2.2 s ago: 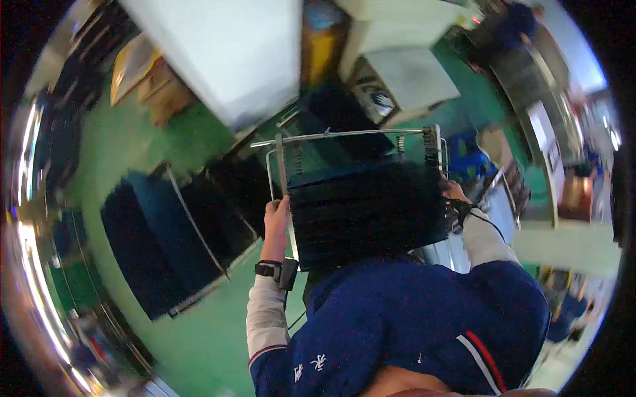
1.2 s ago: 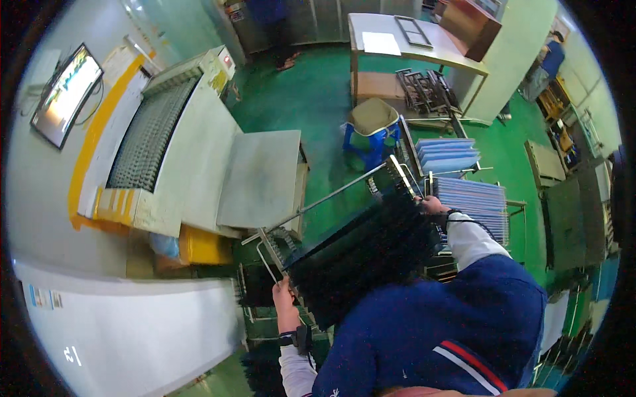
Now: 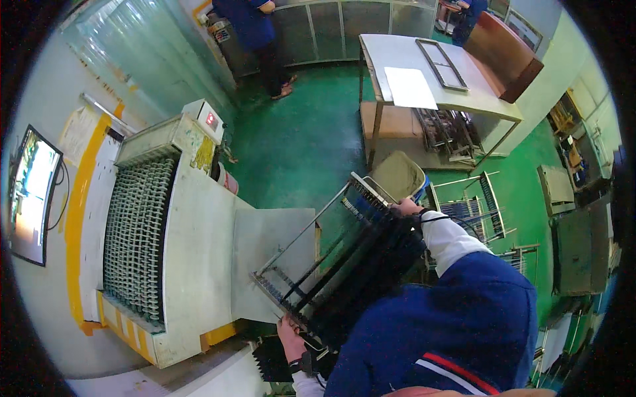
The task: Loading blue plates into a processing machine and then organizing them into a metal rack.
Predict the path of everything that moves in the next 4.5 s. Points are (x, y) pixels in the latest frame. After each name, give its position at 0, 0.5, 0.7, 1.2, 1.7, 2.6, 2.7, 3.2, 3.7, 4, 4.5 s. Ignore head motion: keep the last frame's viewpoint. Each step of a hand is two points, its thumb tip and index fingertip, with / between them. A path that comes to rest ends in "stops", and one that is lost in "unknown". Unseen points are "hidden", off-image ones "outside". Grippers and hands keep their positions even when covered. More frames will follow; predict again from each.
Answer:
metal slotted plate rack: (338, 263) (302, 262) (293, 266) (262, 256) (262, 246) stops
blue plate: hidden hidden hidden hidden hidden (199, 255) (172, 251) (136, 245) (142, 211) (127, 193) (117, 186)
blue plate: hidden hidden hidden hidden hidden hidden hidden hidden (115, 270) (107, 252) (100, 247)
left hand: (284, 314)/(287, 316) (259, 318)/(262, 323) (254, 321)/(257, 325) (251, 322)/(255, 321) (263, 328)/(265, 329) (271, 335)/(273, 336) (247, 326)/(249, 327) (193, 277)/(198, 270) (147, 287)/(154, 285) (146, 275)/(135, 283) (151, 253)/(135, 259)
right hand: (387, 205)/(399, 211) (347, 197)/(356, 194) (335, 195)/(339, 190) (270, 185)/(283, 181) (221, 201)/(218, 198) (213, 227)/(213, 223) (185, 218)/(185, 211) (142, 196)/(147, 198) (143, 175)/(146, 172) (143, 170)/(138, 164) (147, 181)/(141, 172)

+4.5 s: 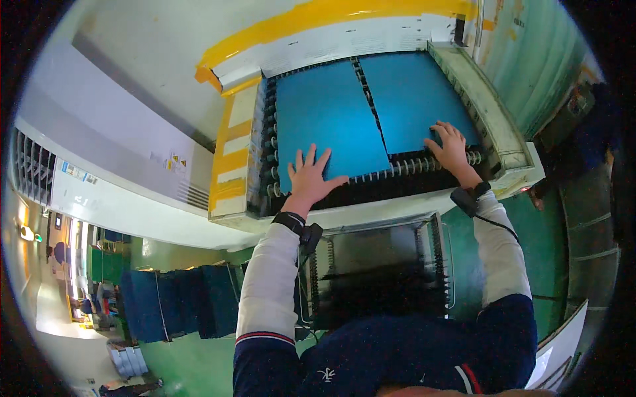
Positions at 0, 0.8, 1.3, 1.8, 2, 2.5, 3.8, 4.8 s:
blue plate: (412, 101) (405, 90) (415, 125) (419, 93) stops
blue plate: (328, 119) (322, 101) (326, 130) stops
blue plate: hidden hidden hidden hidden hidden hidden (356, 244) (439, 205)
left hand: (346, 181)/(328, 150) (333, 149)/(319, 124) (312, 235)/(305, 220) (315, 313)/(302, 304) (321, 316)/(308, 309) (327, 313)/(317, 306) (304, 327)/(316, 313) (308, 311)/(308, 297)
right hand: (428, 143)/(436, 127) (413, 126)/(422, 110) (401, 141)/(402, 129) (387, 278)/(383, 272) (392, 281)/(388, 277) (399, 267)/(400, 265) (401, 234)/(395, 233) (444, 282)/(433, 277)

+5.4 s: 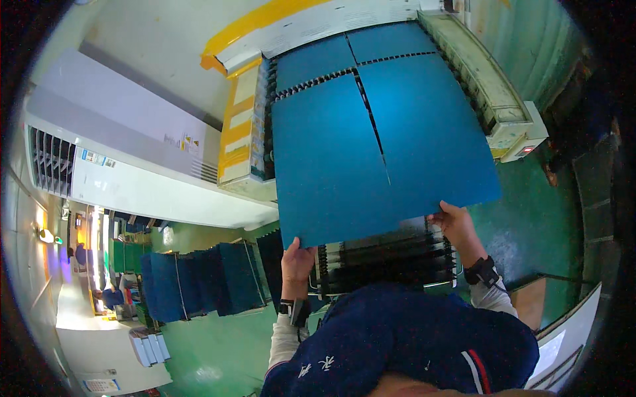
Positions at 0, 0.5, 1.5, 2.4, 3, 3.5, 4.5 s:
blue plate: (427, 129) (426, 121) (422, 113) (419, 106) (417, 102) (418, 119) (374, 102)
blue plate: (326, 159) (326, 147) (324, 136) (324, 130) (324, 124) (284, 136) (284, 136)
left hand: (297, 239)/(297, 228) (295, 226)/(296, 216) (292, 214)/(294, 205) (293, 207)/(298, 204) (292, 200)/(299, 197) (289, 227)/(296, 221) (328, 270)/(316, 268)
right hand: (442, 202)/(438, 208) (442, 197)/(439, 200) (440, 187)/(436, 192) (436, 176)/(431, 187) (435, 169)/(430, 176) (430, 162)/(423, 170) (393, 254)/(395, 249)

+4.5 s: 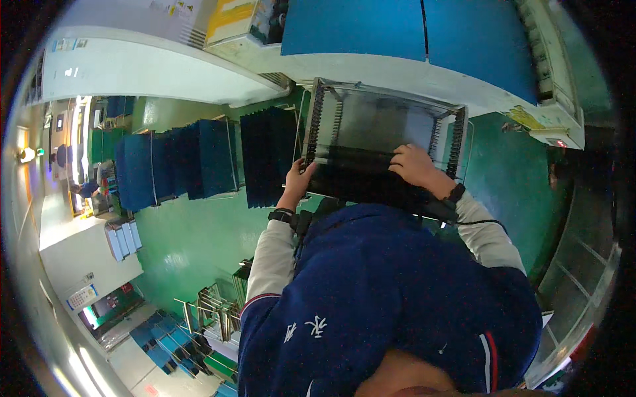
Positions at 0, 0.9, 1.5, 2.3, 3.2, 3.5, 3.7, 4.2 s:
left hand: (315, 164)/(302, 158) (325, 161)/(312, 156) (329, 160)/(316, 154) (330, 165)/(314, 151) stops
right hand: (392, 168)/(395, 164) (413, 160)/(413, 156) (420, 148)/(423, 141) (422, 143)/(426, 136) (422, 140)/(426, 134) (426, 141)/(430, 134) (422, 141)/(427, 134) (419, 144)/(424, 136)

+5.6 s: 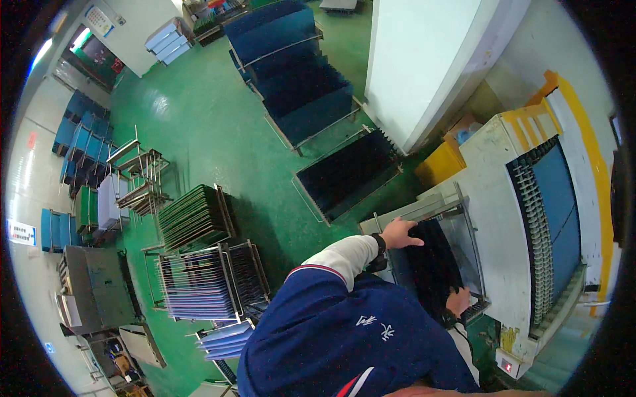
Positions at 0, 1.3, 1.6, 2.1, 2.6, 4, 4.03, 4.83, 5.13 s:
left hand: (421, 245)/(415, 224) (420, 244)/(415, 224) (421, 244)/(415, 224) (420, 244)/(415, 223) (420, 244)/(414, 223) (413, 244)/(409, 223) (413, 244)/(409, 223) (420, 233)/(417, 212) (458, 227)/(453, 226)
right hand: (454, 290)/(459, 289) (453, 289)/(459, 289) (454, 290)/(459, 289) (453, 289)/(459, 289) (454, 290)/(460, 289) (443, 292)/(444, 293) (443, 292)/(443, 294) (509, 298)/(506, 300) (527, 267)/(521, 263)

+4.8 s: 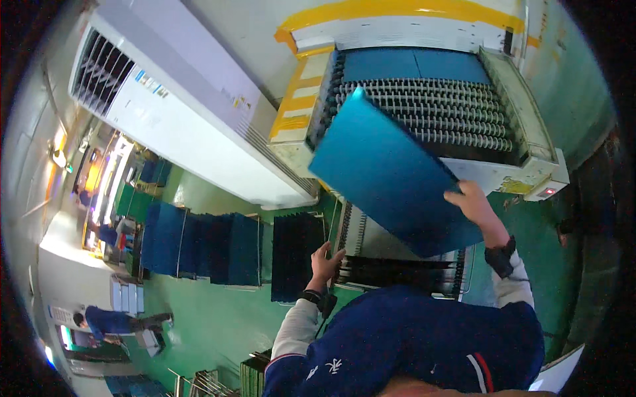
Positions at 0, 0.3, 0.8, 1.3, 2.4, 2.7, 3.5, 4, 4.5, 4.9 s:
blue plate: (393, 174) (388, 165) (450, 155) (476, 149) (472, 130) (470, 128) (467, 147) stops
blue plate: hidden hidden (366, 158) (373, 146) (376, 130) (376, 127) (378, 138) stops
left hand: (344, 253)/(330, 244) (340, 230)/(347, 227) (332, 216)/(339, 211) (334, 218)/(338, 210) (323, 184)/(328, 182) (323, 180)/(329, 177) (327, 207)/(334, 203) (335, 261)/(328, 256) (344, 262)/(335, 257) (346, 264)/(336, 260)
right hand: (447, 196)/(450, 198) (426, 160)/(421, 164) (494, 160)/(489, 159) (467, 235)/(451, 239) (482, 187)/(474, 194) (481, 184)/(473, 190) (431, 232)/(431, 233) (404, 276)/(400, 261) (404, 273)/(403, 267) (411, 268)/(411, 268)

